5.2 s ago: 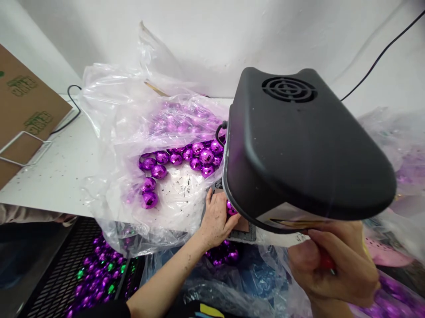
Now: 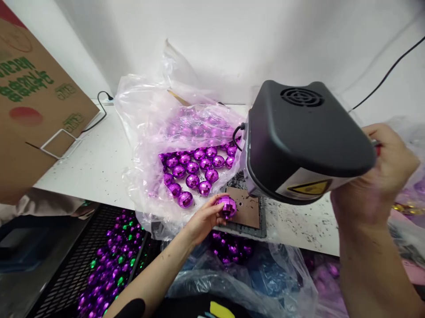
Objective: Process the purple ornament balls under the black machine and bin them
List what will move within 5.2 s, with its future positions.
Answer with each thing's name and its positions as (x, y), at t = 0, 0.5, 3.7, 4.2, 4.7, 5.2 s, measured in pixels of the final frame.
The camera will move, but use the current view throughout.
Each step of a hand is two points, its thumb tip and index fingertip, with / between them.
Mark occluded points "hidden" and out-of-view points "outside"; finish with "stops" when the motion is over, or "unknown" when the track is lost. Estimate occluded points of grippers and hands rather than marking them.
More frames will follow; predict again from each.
purple ornament ball: (227, 208) (233, 196) (245, 203) hidden hidden hidden
purple ornament ball: (193, 181) (193, 181) (193, 181) (193, 181) (193, 177) (224, 197)
left hand: (224, 202)/(229, 196) (241, 201)/(237, 187) (251, 209)/(247, 194) (226, 229)/(225, 209) (200, 176)/(198, 170) (221, 189)/(227, 193)

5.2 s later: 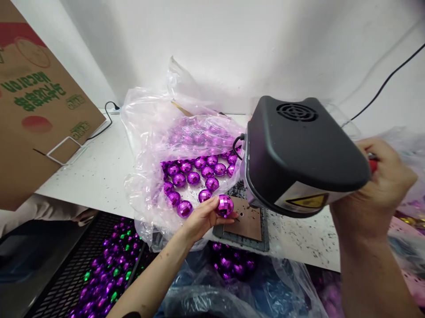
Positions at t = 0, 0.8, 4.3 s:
purple ornament ball: (224, 207) (244, 212) hidden
left hand: (221, 198)/(228, 203) (246, 220)/(246, 202) (214, 204)/(211, 187)

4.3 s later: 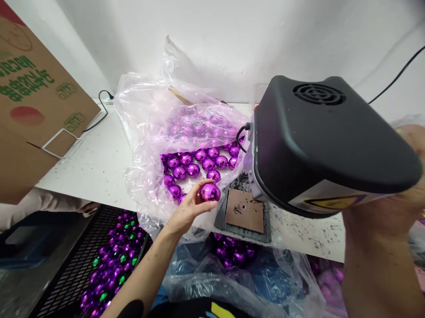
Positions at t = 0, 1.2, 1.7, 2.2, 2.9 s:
purple ornament ball: (210, 193) (82, 219) hidden hidden hidden
purple ornament ball: (184, 200) (184, 200) (188, 202) (221, 207) (243, 204)
left hand: (216, 198)/(212, 180) (77, 211)/(94, 199) (185, 210)/(201, 205) (222, 202)/(224, 199) (247, 210)/(244, 195)

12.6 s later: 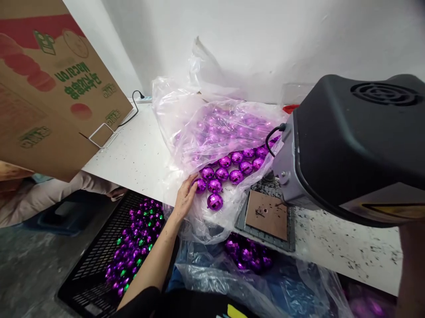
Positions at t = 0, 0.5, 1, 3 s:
purple ornament ball: (201, 185) (198, 183) (227, 209) (268, 211)
left hand: (197, 183)/(198, 175) (200, 187)/(198, 175) (226, 206)/(229, 195) (278, 218)/(278, 204)

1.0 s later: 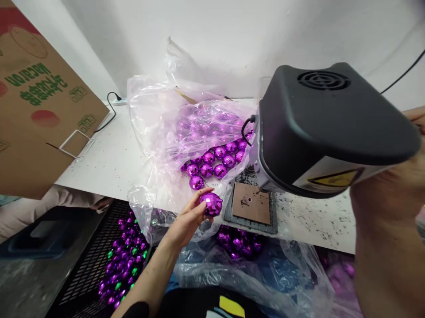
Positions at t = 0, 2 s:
purple ornament ball: (211, 204) (252, 200)
left hand: (208, 202)/(213, 190) (261, 206)/(260, 193)
right hand: (384, 115)/(360, 130) (317, 213)/(320, 218)

